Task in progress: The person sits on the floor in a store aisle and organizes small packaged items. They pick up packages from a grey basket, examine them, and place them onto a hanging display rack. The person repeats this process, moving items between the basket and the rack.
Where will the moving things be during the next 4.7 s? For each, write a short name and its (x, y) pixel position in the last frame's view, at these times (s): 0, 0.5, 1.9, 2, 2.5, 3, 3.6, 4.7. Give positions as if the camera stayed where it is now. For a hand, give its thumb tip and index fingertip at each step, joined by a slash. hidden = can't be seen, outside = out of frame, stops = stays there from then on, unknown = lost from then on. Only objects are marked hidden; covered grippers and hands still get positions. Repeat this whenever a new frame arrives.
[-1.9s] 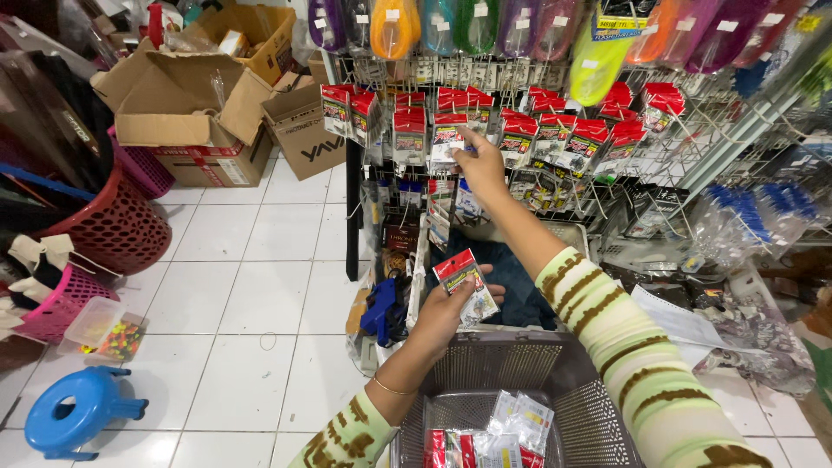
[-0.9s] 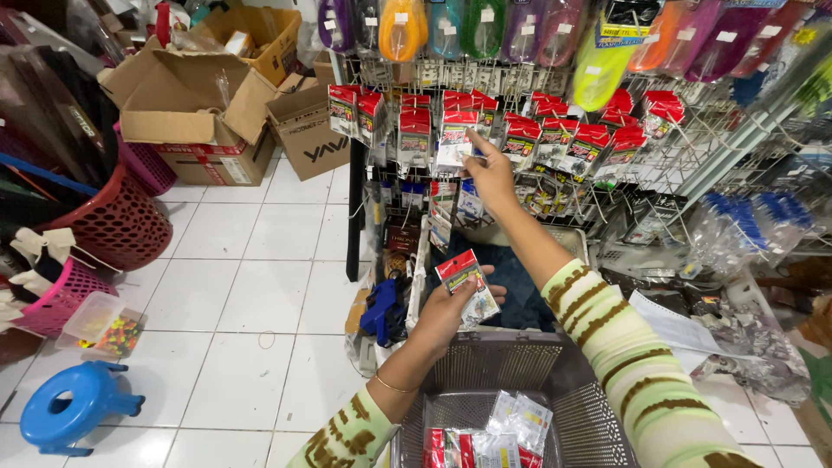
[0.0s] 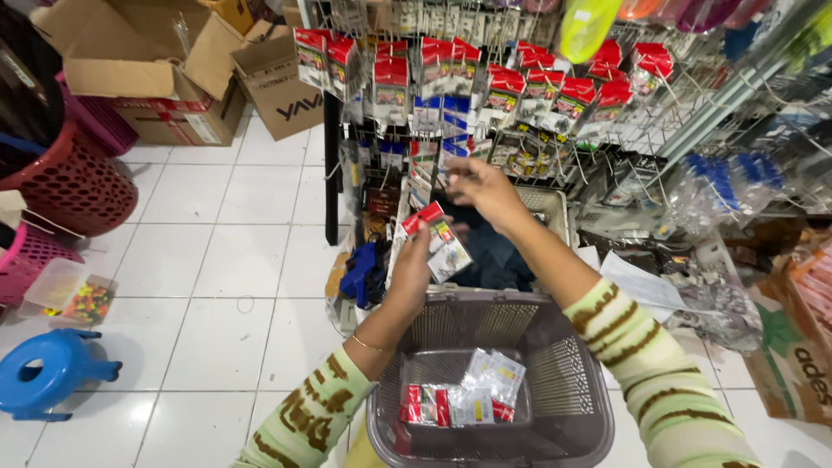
red-topped fishing hook packet: (437, 242) (429, 237) (384, 96) (385, 94) (390, 85) stops
red-topped fishing hook packet: (464, 407) (464, 407) (464, 407) (464, 407) (464, 407) (464, 407) (462, 405) (476, 309)
red-topped fishing hook packet: (420, 404) (420, 404) (420, 404) (420, 404) (420, 404) (420, 404) (420, 404) (473, 245)
left hand: (423, 218)/(451, 217) (424, 217)/(438, 213) (437, 232)/(448, 221) (437, 232)/(448, 221) (433, 230)/(447, 224) (436, 236)/(468, 247) (493, 282)/(507, 292) (425, 253)/(488, 243)
right hand: (451, 180)/(448, 160) (445, 237)/(445, 196) (400, 116)/(398, 83) (401, 119)/(395, 83) (407, 137)/(405, 118) (462, 340)/(457, 328) (476, 418)/(437, 368) (481, 312)/(468, 291)

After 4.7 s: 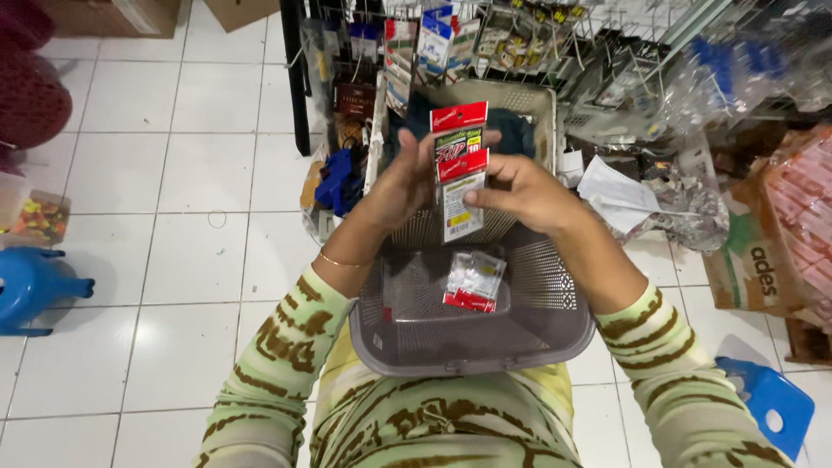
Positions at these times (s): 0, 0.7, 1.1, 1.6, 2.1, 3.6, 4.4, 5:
red-topped fishing hook packet: (462, 198) (482, 124) (465, 126) (479, 127) (473, 132) outside outside outside
red-topped fishing hook packet: (459, 131) (435, 124) (419, 119) (411, 128) (420, 132) (401, 139) (403, 140) (434, 140)
left hand: (406, 125)/(476, 121) (443, 131)/(465, 141) (453, 135)/(463, 139) (445, 127)/(450, 130) (459, 141)/(460, 148) (446, 133)/(452, 122) (444, 137)/(450, 120) (449, 129)/(473, 134)
right hand: (466, 200)/(453, 179) (486, 151)/(494, 155) (488, 152)/(485, 132) (502, 137)/(509, 110) (491, 145)/(499, 109) (707, 7)/outside (671, 9)/outside (508, 120)/(497, 94)

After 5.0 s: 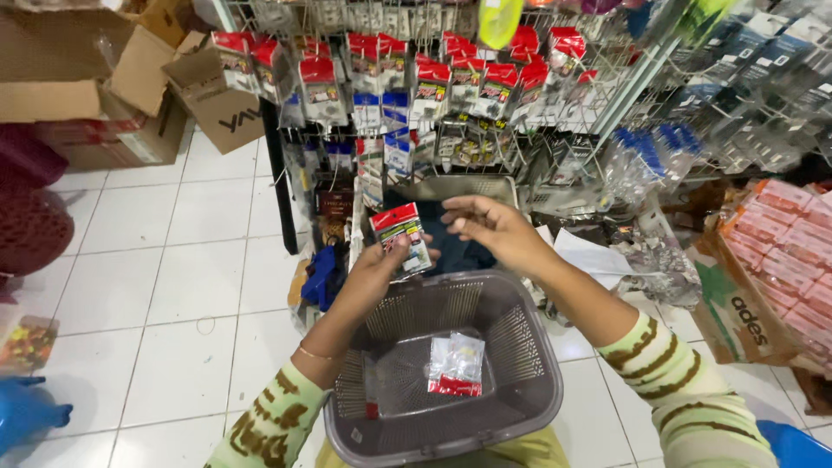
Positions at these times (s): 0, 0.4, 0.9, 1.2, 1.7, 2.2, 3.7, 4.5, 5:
red-topped fishing hook packet: (402, 239) (413, 261) (494, 210) (610, 132) (605, 97) (602, 100) (582, 91) stops
bunch of red-topped hook packets: (456, 365) (456, 365) (456, 365) (456, 365) (456, 365) (456, 365) (456, 365) (456, 365) (468, 386)
left hand: (406, 236)/(429, 235) (420, 245)/(431, 277) (417, 254)/(447, 259) (432, 267)/(454, 268) (430, 258)/(450, 261) (433, 257)/(452, 259) (432, 256)/(450, 258) (428, 246)/(452, 252) (431, 254)/(454, 257)
right hand: (456, 222)/(445, 201) (442, 265)/(445, 220) (511, 203)/(534, 159) (623, 132)/(640, 114) (618, 101)/(624, 75) (615, 101)/(619, 79) (588, 94)/(595, 73) (443, 397)/(436, 375) (472, 386)/(432, 370)

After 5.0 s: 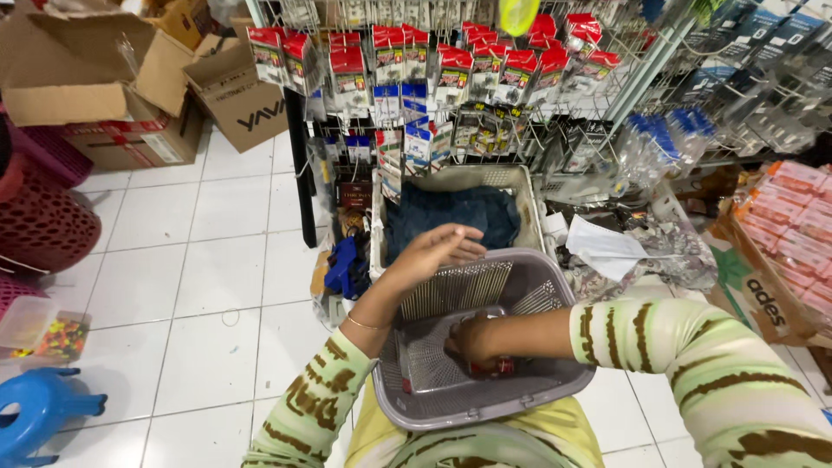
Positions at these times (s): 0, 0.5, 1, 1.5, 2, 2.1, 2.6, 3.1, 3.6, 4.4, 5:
red-topped fishing hook packet: hidden hidden hidden hidden hidden hidden hidden hidden hidden (478, 202) (534, 190)
red-topped fishing hook packet: hidden hidden hidden hidden hidden hidden hidden hidden hidden (454, 209) (430, 217)
bunch of red-topped hook packets: (493, 360) (505, 359) (504, 361) (455, 265) (453, 228) (454, 226) (450, 218) (435, 214) (449, 214) (434, 211) (413, 219)
left hand: (461, 227)/(481, 232) (463, 227)/(482, 232) (463, 227)/(483, 230) (422, 208)/(464, 208) (463, 234)/(471, 232) (457, 226)/(471, 232) (458, 231)/(465, 225) (441, 221)/(447, 214) (419, 211)/(440, 189) (444, 214)/(427, 217) (429, 222)/(434, 210)
right hand: (496, 359)/(456, 347) (472, 345)/(469, 338) (495, 352)/(492, 343) (465, 273)/(452, 263) (459, 232)/(458, 221) (458, 232)/(458, 220) (486, 205)/(492, 198) (488, 211)/(496, 213) (450, 251)/(456, 230) (486, 203)/(490, 198) (571, 162)/(512, 175)

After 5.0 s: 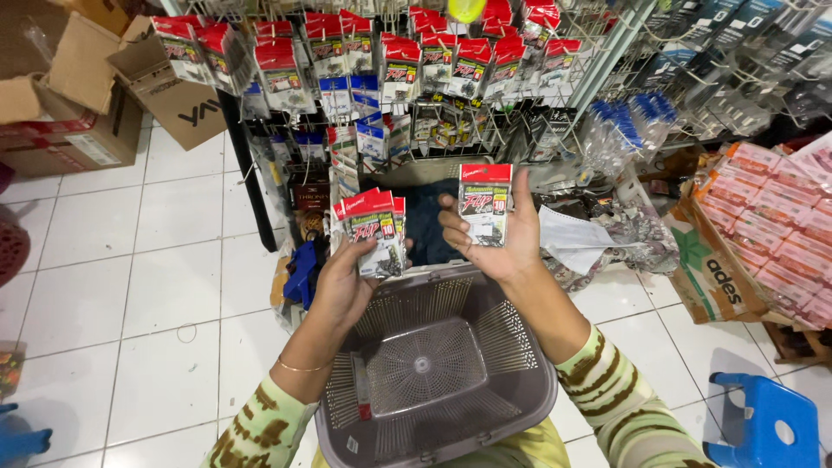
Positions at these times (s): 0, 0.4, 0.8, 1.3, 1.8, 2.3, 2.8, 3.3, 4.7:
red-topped fishing hook packet: (484, 204) (498, 182) (564, 100) (560, 80) (559, 62) (559, 62) (559, 62) (559, 62) hidden
red-topped fishing hook packet: (374, 233) (396, 229) (404, 220) (401, 211) (390, 224) (390, 255) (477, 210) (584, 93) (576, 73)
red-topped fishing hook packet: (398, 227) hidden hidden hidden (350, 223) (373, 236) (387, 247) (395, 250) (394, 252)
left hand: (373, 240)/(380, 224) (385, 243)/(392, 229) (388, 239)/(399, 226) (384, 239)/(391, 219) (394, 239)/(382, 223) (404, 244)/(397, 245) (398, 242)/(393, 237) (395, 249)/(395, 242) (393, 248)/(396, 237)
right hand: (523, 170)/(461, 185) (503, 174)/(504, 159) (581, 88)/(578, 84) (579, 62)/(573, 69) (507, 119)/(523, 95) (408, 229)/(418, 226) (487, 189)/(494, 186) (595, 100)/(612, 75) (586, 75)/(583, 53)

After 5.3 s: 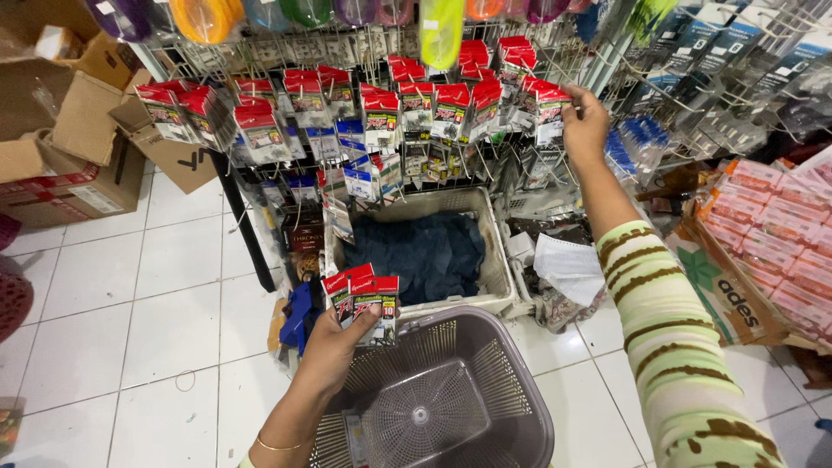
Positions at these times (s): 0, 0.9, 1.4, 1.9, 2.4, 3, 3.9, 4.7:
red-topped fishing hook packet: (551, 116) (529, 100) (512, 88) (512, 88) (512, 88) hidden hidden hidden
red-topped fishing hook packet: (378, 308) (371, 312) (364, 309) (370, 312) (443, 253) (553, 175) (550, 118) (531, 125)
bunch of red-topped hook packets: (348, 292) (349, 293) (348, 291) (346, 289) (361, 296) (365, 300) (361, 301) (373, 297)
left hand: (377, 308)/(380, 297) (377, 309)/(381, 296) (383, 299)/(381, 297) (394, 298)/(381, 286) (360, 293)/(387, 283) (370, 296)/(392, 286) (366, 294)/(389, 286) (347, 283)/(393, 290)
right hand: (566, 107)/(563, 86) (497, 121)/(526, 95) (489, 134)/(502, 112) (394, 299)/(395, 280) (467, 234)/(471, 228) (567, 162)/(581, 151) (567, 107)/(570, 93) (429, 263)/(423, 236)

